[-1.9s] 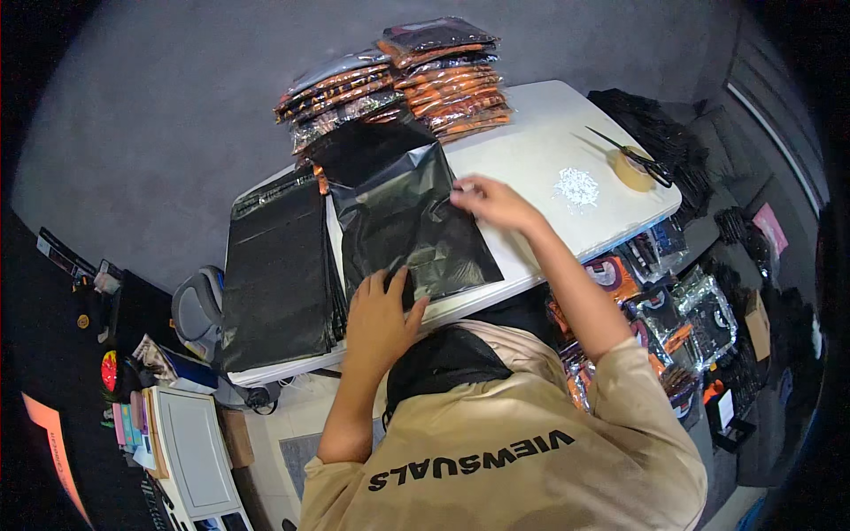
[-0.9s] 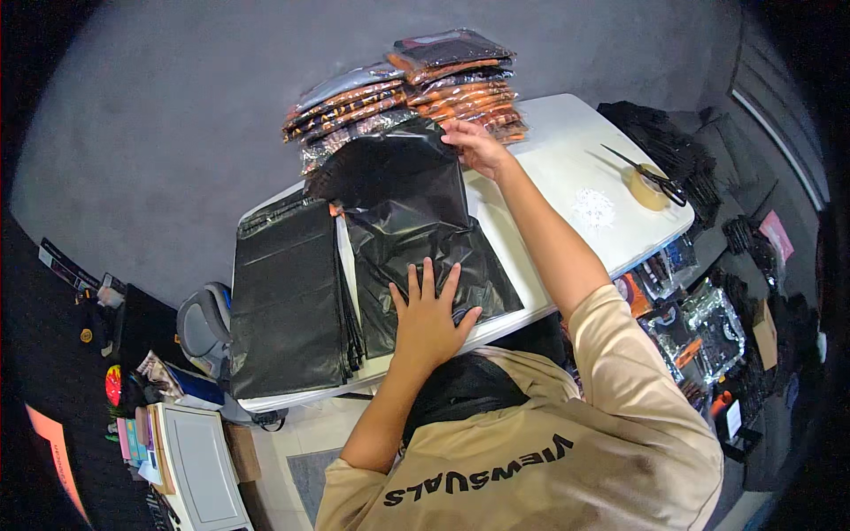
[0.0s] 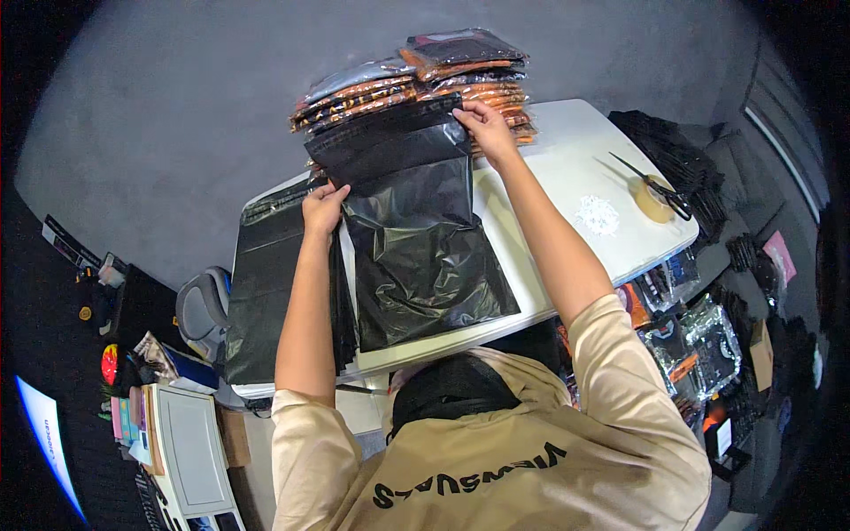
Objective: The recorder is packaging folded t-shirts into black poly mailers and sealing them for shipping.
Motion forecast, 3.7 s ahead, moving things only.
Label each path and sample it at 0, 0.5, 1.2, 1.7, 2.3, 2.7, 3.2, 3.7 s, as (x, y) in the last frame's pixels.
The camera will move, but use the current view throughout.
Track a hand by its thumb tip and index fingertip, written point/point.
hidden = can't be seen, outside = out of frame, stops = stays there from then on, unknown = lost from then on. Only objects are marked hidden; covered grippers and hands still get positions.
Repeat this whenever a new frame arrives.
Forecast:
filled black poly mailer: (414, 232) (417, 235) (421, 258) (420, 272) (427, 269) (416, 245) (420, 252) (417, 253)
left hand: (348, 183)/(340, 186) (339, 180)/(339, 188) (363, 226)/(359, 226) (360, 255)/(335, 235) (394, 243)/(390, 219) (438, 282)/(423, 247) (457, 261)/(429, 233) (437, 267)/(413, 238)
right hand: (451, 111)/(452, 107) (461, 159)/(463, 165) (461, 190)/(464, 178) (457, 197)/(466, 177) (463, 205)/(473, 180) (467, 249)/(478, 213) (442, 261)/(443, 228) (438, 265)/(445, 229)

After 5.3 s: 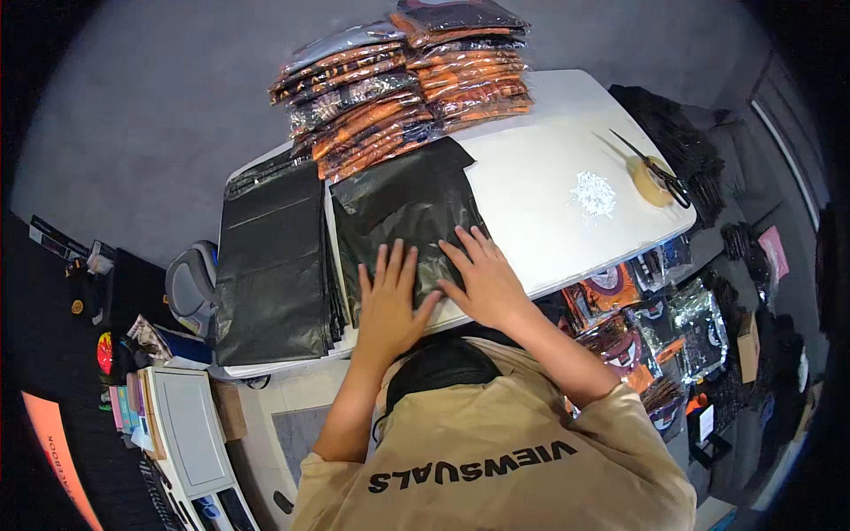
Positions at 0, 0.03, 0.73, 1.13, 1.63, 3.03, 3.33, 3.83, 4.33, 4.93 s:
left hand: (428, 288)/(406, 247) (433, 292)/(412, 248) (387, 225)/(378, 197) (385, 224)/(379, 211) (407, 323)/(407, 293) (324, 277)/(314, 277) (324, 262)/(315, 265) (348, 297)/(323, 258) (345, 311)/(324, 271) (401, 317)/(413, 290)
right hand: (444, 278)/(449, 238) (443, 281)/(448, 241) (464, 168)/(473, 150) (456, 168)/(472, 154) (488, 260)/(487, 217) (324, 258)/(341, 260) (323, 240)/(336, 245) (325, 227)/(332, 226) (385, 244)/(379, 220) (496, 290)/(488, 262)

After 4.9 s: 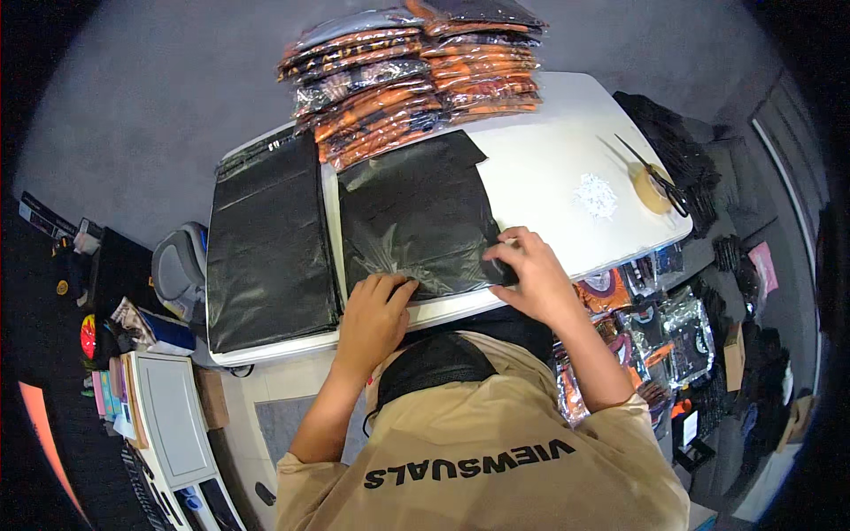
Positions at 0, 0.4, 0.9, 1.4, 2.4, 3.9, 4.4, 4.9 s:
filled black poly mailer: (418, 220) (422, 230) (423, 238) (423, 242) (420, 228) (423, 238) (420, 229) (413, 221)
left hand: (400, 307)/(414, 281) (405, 319)/(411, 304) (404, 217)/(399, 199) (393, 183)/(390, 179) (438, 229)/(426, 194) (417, 192)/(396, 175) (388, 166)/(374, 137) (424, 255)/(407, 218)
right hand: (498, 286)/(492, 256) (497, 312)/(496, 302) (467, 161)/(479, 144) (446, 190)/(434, 155) (416, 216)/(408, 189) (421, 205)/(420, 176) (422, 174)/(417, 138) (424, 254)/(425, 210)

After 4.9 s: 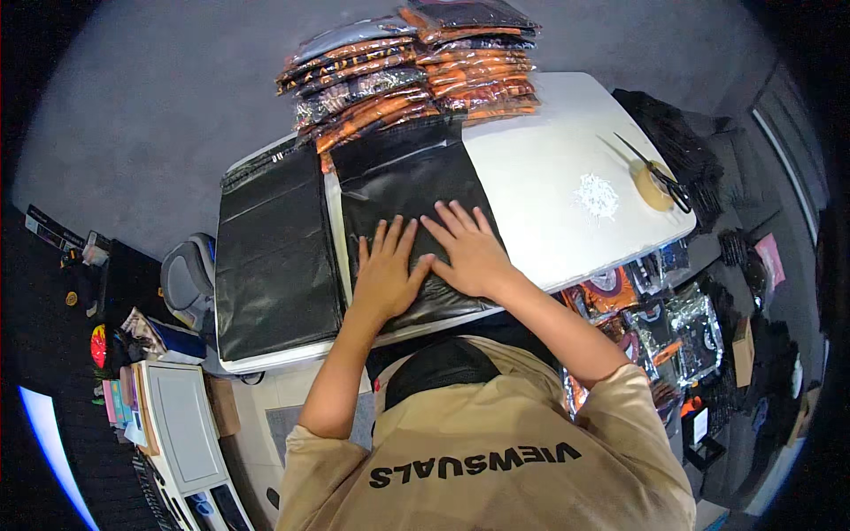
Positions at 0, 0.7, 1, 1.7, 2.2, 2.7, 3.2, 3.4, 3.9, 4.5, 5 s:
filled black poly mailer: (417, 228) (419, 236) (426, 247) (426, 248) (429, 249) (424, 243) (430, 245) (429, 247) (430, 256) stops
left hand: (428, 261)/(410, 225) (416, 279)/(388, 242) (439, 236)/(418, 212) (422, 252)/(398, 221) (397, 243)/(362, 219) (417, 258)/(384, 223) (385, 251)/(356, 218) (354, 197)/(334, 182) (350, 194)/(335, 180) (344, 204)/(328, 187) (342, 216)/(333, 185)
right hand: (428, 260)/(427, 217) (446, 265)/(452, 224) (429, 239)/(429, 206) (452, 229)/(460, 194) (455, 235)/(468, 208) (451, 247)/(461, 208) (469, 216)/(481, 182) (463, 158)/(477, 142) (470, 169)/(474, 155) (475, 197)/(477, 171) (488, 196)/(481, 175)

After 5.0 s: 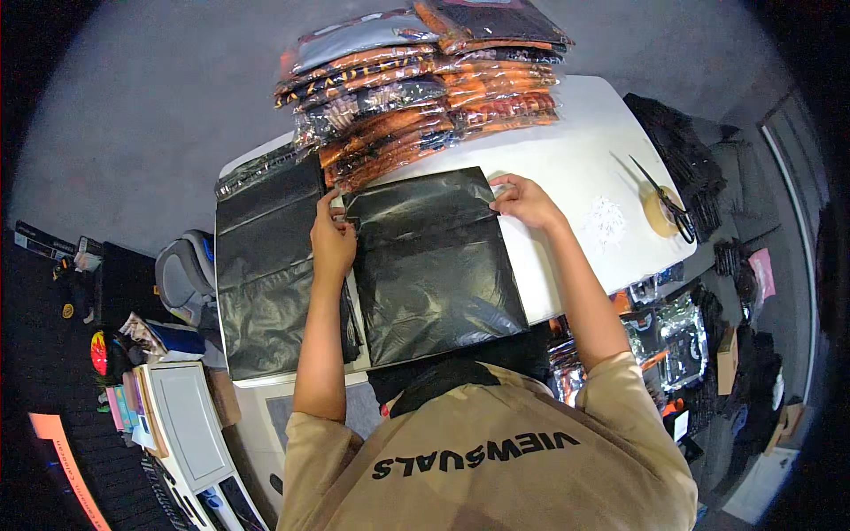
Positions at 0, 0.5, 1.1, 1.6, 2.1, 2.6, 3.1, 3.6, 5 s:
left hand: (345, 226)/(335, 193) (348, 229)/(334, 194) (345, 230)/(331, 193) (345, 235)/(337, 208) (391, 254)/(393, 239) (445, 201)/(419, 172) (411, 212)/(381, 185) (435, 206)/(403, 182) (422, 223)/(399, 204)
right hand: (496, 209)/(489, 185) (493, 215)/(491, 187) (495, 213)/(491, 186) (496, 210)/(496, 186) (481, 208)/(485, 187) (430, 198)/(428, 164) (436, 205)/(439, 170) (432, 210)/(433, 175) (439, 225)/(442, 193)

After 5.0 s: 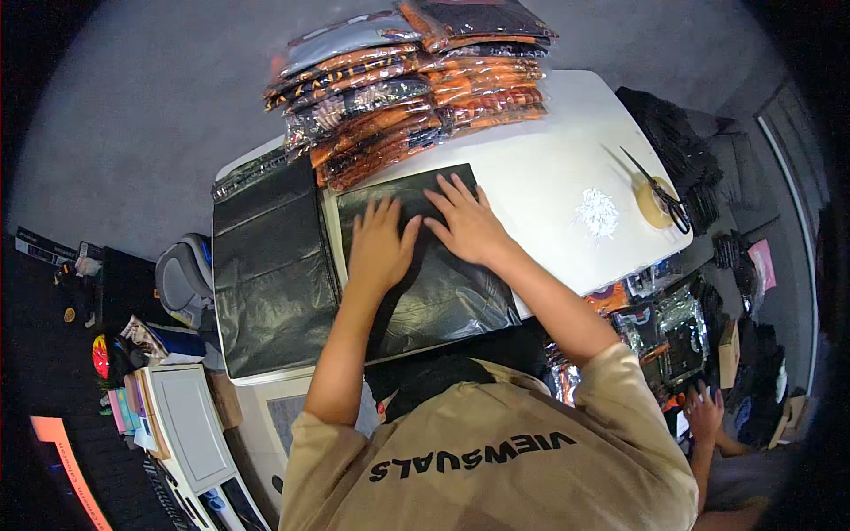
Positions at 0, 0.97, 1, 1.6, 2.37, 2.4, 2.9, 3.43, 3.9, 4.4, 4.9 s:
left hand: (411, 220)/(389, 202) (412, 200)/(375, 184) (422, 200)/(386, 181) (410, 243)/(383, 212) (427, 305)/(400, 263) (425, 306)/(396, 264) (434, 299)/(401, 259) (428, 350)/(418, 300) (428, 344)/(420, 295) (436, 201)/(407, 177) (402, 205)/(369, 187)
right hand: (428, 222)/(431, 191) (422, 203)/(428, 169) (417, 208)/(420, 172) (431, 224)/(435, 185) (433, 289)/(440, 241) (435, 289)/(443, 241) (429, 290)/(435, 243) (448, 342)/(432, 296) (464, 335)/(441, 295) (417, 208)/(416, 174) (432, 204)/(438, 168)

